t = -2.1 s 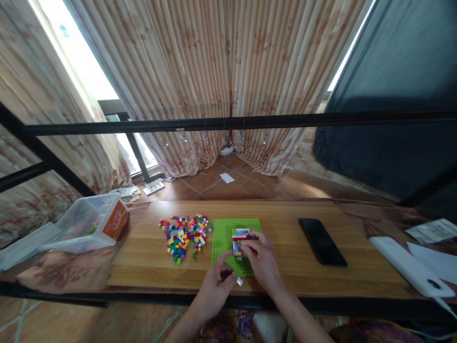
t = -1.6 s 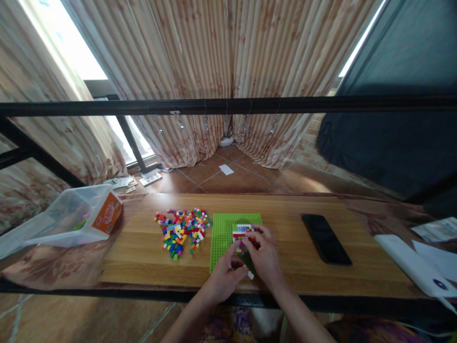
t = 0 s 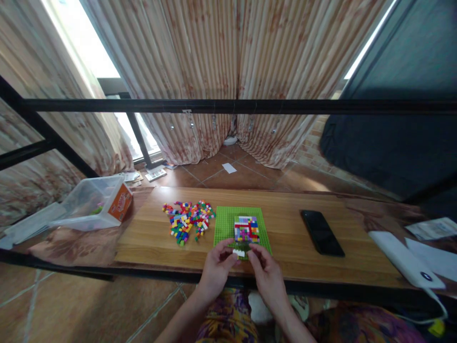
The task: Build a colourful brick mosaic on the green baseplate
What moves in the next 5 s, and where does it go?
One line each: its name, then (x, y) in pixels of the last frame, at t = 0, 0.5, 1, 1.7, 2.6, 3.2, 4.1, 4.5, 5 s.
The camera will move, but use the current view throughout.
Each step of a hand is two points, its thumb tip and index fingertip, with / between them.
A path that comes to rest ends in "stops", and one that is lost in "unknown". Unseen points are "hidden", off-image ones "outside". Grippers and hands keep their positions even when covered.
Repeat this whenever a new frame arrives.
white toy brick: (239, 253) (245, 261) (244, 271) (251, 269) (249, 243) (254, 243) (247, 235) stops
small yellow toy brick: hidden hidden hidden (232, 264) (211, 248) stops
left hand: (239, 254)/(235, 242) (250, 265)/(243, 254) (250, 274)/(244, 282) (239, 264)/(234, 272) (216, 249)/(214, 250) stops
right hand: (251, 251)/(248, 245) (249, 264)/(245, 264) (247, 272)/(243, 282) (253, 271)/(249, 275) (253, 245)/(250, 247) (257, 246)/(255, 243) (248, 237)/(245, 234) (244, 242)/(244, 233) (252, 241)/(248, 236)

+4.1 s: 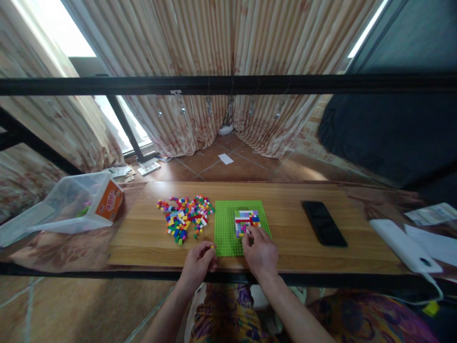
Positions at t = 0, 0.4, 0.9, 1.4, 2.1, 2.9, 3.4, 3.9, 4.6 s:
white toy brick: (248, 231) (248, 232) (250, 231) (243, 233) (258, 230) (281, 235) stops
small yellow toy brick: (212, 247) (213, 247) (213, 247) (213, 247) (212, 247) (224, 235) (237, 221) stops
left hand: (219, 249)/(216, 249) (218, 249)/(216, 251) (218, 249)/(215, 250) (218, 250)/(216, 252) (217, 249)/(217, 248) (229, 236)/(228, 237) (238, 224)/(240, 221) stops
right hand: (249, 233)/(246, 230) (246, 238)/(245, 228) (254, 237)/(249, 231) (248, 234)/(245, 234) (261, 233)/(260, 232) (285, 240)/(285, 239) stops

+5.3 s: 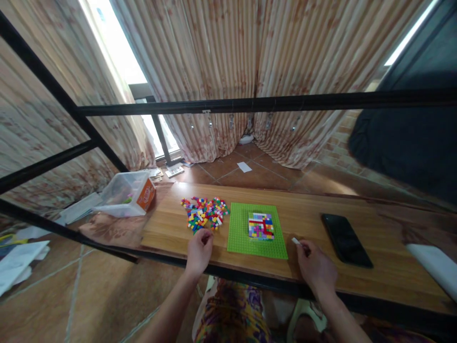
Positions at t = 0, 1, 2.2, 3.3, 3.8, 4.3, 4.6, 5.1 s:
small yellow toy brick: (212, 233) (244, 226) (250, 221) (251, 222) hidden hidden hidden hidden
left hand: (211, 236)/(213, 238) (243, 229)/(246, 230) (249, 223)/(252, 223) (251, 222)/(251, 220) unknown

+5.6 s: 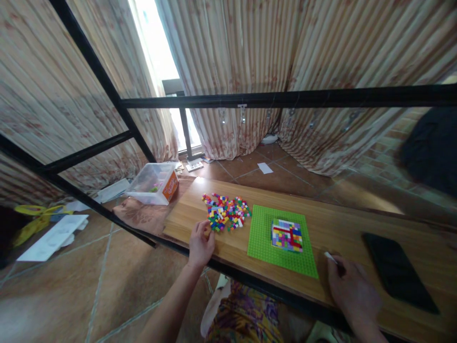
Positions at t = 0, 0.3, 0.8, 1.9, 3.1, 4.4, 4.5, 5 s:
small green toy brick: (210, 228) (215, 229) (227, 229) (270, 233) hidden (275, 229) (275, 228) (268, 229)
left hand: (211, 232)/(212, 224) (215, 232)/(215, 225) (224, 233)/(229, 229) (271, 234)/(271, 233) (273, 234)/(276, 227) (275, 230)/(274, 232) (275, 230)/(275, 233) (268, 228)/(269, 228)

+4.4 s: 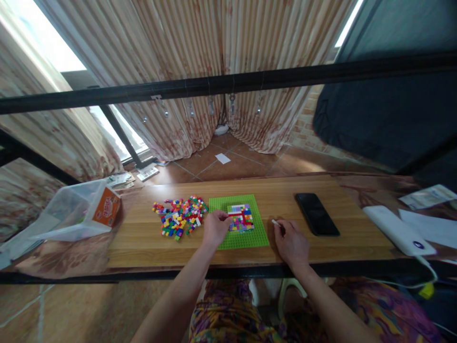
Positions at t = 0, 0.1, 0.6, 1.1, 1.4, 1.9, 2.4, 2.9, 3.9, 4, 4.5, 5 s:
white toy brick: (274, 222) (274, 222) (274, 223) (274, 222) (274, 222) (274, 222) (274, 222) (274, 222) (254, 220) (241, 221) (236, 223) (234, 224)
left hand: (230, 219)/(230, 222) (230, 219)/(230, 222) (222, 220)/(224, 219) (228, 223)/(231, 221) (228, 222)/(232, 222) (229, 222)/(229, 219) (229, 218)/(230, 219) (229, 218)/(230, 218) (234, 230)/(229, 218) (234, 231)/(230, 218) (233, 231)/(230, 220) (229, 226)/(230, 222)
right hand: (277, 225)/(276, 224) (277, 224)/(276, 224) (277, 225)/(276, 224) (277, 224)/(276, 224) (276, 224)/(276, 224) (277, 224)/(276, 224) (277, 224)/(277, 223) (277, 225)/(276, 224) (259, 223)/(256, 222) (246, 224)/(242, 224) (239, 221)/(238, 225) (248, 213)/(253, 206)

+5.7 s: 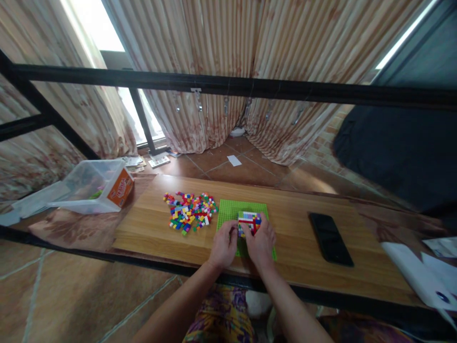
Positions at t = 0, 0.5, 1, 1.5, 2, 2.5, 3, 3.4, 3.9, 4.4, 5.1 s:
left hand: (236, 231)/(241, 227) (236, 231)/(241, 227) (233, 232)/(238, 228) (197, 225)/(198, 218) (199, 218)/(201, 221) (201, 223)/(204, 216) (197, 222)/(204, 220) (202, 227)/(206, 226) (207, 222)/(207, 225) (209, 225)/(209, 226) (204, 227)/(204, 228)
right hand: (245, 223)/(260, 214) (251, 225)/(260, 216) (252, 225)/(260, 216) (288, 244)/(289, 237) (283, 245)/(284, 240) stops

